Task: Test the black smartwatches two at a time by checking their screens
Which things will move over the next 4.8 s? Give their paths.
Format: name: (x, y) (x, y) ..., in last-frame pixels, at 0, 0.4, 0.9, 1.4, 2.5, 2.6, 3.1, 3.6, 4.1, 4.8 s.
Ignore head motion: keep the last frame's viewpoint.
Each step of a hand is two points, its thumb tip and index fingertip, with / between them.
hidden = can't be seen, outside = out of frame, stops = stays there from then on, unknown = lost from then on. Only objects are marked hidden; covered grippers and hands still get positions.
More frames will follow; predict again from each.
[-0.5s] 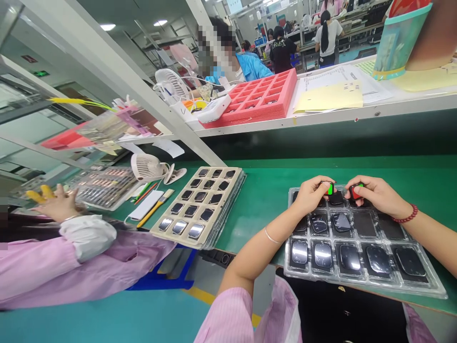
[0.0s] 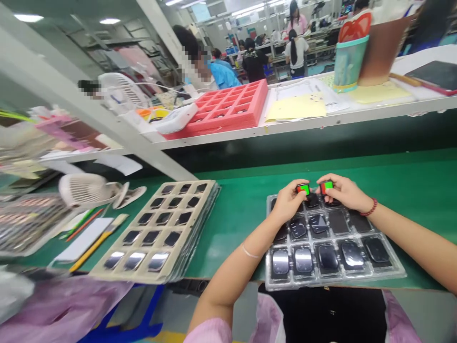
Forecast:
black smartwatch: (303, 190) (304, 189) (306, 189) (309, 191) (303, 187) (303, 187) (304, 189) (302, 188) (302, 187) (298, 177)
black smartwatch: (327, 188) (327, 186) (328, 186) (332, 188) (323, 186) (325, 187) (324, 189) (323, 188) (323, 186) (330, 175)
left hand: (308, 191)/(310, 183) (308, 195)/(309, 182) (309, 197)/(311, 183) (309, 191)/(314, 183) (307, 197)/(309, 180) (306, 196)/(308, 180) (307, 196)/(308, 180) (307, 197)/(307, 179) (310, 197)/(305, 176) (297, 177)/(305, 178)
right hand: (322, 193)/(318, 184) (324, 193)/(318, 182) (322, 195)/(318, 184) (323, 192)/(324, 191) (322, 196)/(315, 184) (321, 194)/(315, 185) (322, 196)/(315, 184) (322, 196)/(314, 183) (321, 195)/(314, 177) (333, 173)/(323, 176)

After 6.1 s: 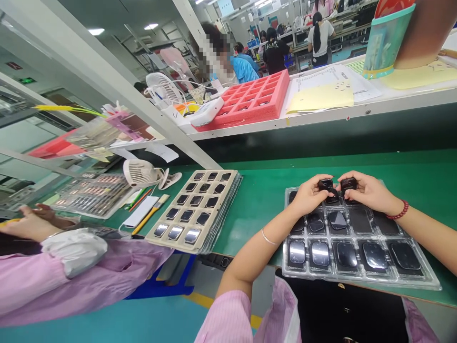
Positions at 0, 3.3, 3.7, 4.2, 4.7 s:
black smartwatch: (326, 185) (295, 197) (313, 192) (232, 337) (304, 193)
black smartwatch: (348, 185) hidden (354, 193) (369, 187) (386, 181)
left hand: (330, 194)/(333, 180) (301, 200)/(301, 183) (319, 204)/(318, 183) outside/(273, 249) (301, 233)/(319, 178)

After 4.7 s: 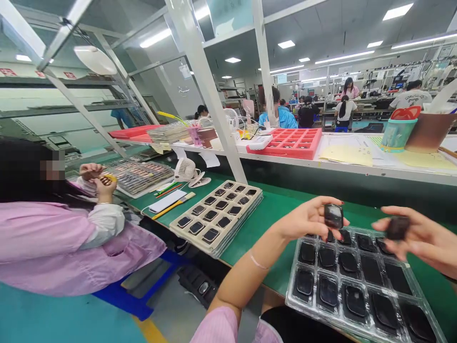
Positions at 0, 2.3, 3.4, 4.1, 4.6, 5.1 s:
black smartwatch: (333, 215) (343, 230) (338, 222) (342, 224) (340, 222) (338, 221)
black smartwatch: (397, 228) hidden (396, 272) hidden hidden hidden
left hand: (332, 240)/(344, 209) (349, 235)/(349, 217) (343, 221)/(343, 211) (341, 219)/(343, 214) (340, 217)/(339, 214) (338, 215)/(341, 214)

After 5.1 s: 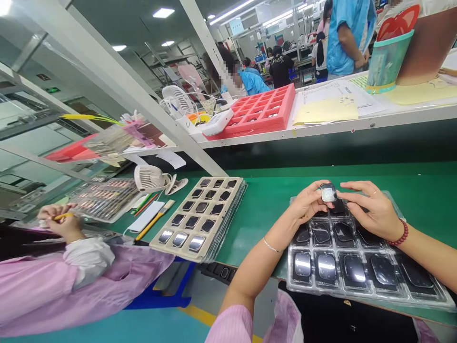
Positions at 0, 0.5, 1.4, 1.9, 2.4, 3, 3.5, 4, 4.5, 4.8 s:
black smartwatch: (328, 193) (321, 191) (326, 198) (327, 197) (327, 197) (339, 203) (369, 233) stops
black smartwatch: (302, 264) (302, 264) (302, 264) (302, 264) (302, 264) (302, 264) (302, 264) (303, 268) (323, 186) (326, 194)
black smartwatch: (326, 267) (326, 267) (326, 267) (326, 267) (326, 267) (326, 267) (326, 267) (337, 284) (344, 187) (343, 194)
left hand: (324, 191)/(330, 185) (320, 190)/(325, 181) (324, 196)/(328, 187) (324, 196)/(327, 188) (325, 196)/(328, 188) (337, 204)/(338, 191) (310, 254)/(301, 247) (314, 274)/(305, 265) (323, 187)/(326, 175) (326, 192)/(328, 181)
right hand: (349, 201)/(337, 197) (352, 199)/(342, 190) (347, 205)/(335, 199) (348, 205)/(335, 200) (348, 205)/(336, 200) (343, 212)/(335, 198) (383, 246)/(388, 246) (340, 282)/(338, 284) (346, 189)/(338, 178) (344, 194)/(336, 186)

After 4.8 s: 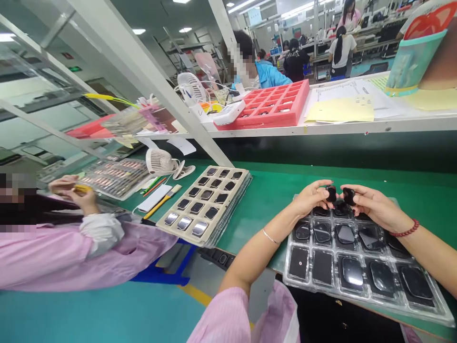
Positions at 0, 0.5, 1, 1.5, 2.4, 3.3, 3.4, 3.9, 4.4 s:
left hand: (332, 192)/(334, 182) (331, 201)/(336, 187) (333, 199)/(336, 190) (335, 199)/(335, 193) (335, 198)/(335, 196) (331, 201)/(333, 191) (332, 202)/(334, 188) (331, 193)/(335, 190) (332, 203)/(335, 188)
right hand: (349, 196)/(341, 188) (346, 202)/(340, 187) (345, 198)/(342, 192) (344, 198)/(341, 195) (346, 196)/(342, 199) (344, 205)/(337, 194) (344, 206)/(337, 193) (346, 198)/(340, 198) (345, 204)/(339, 194)

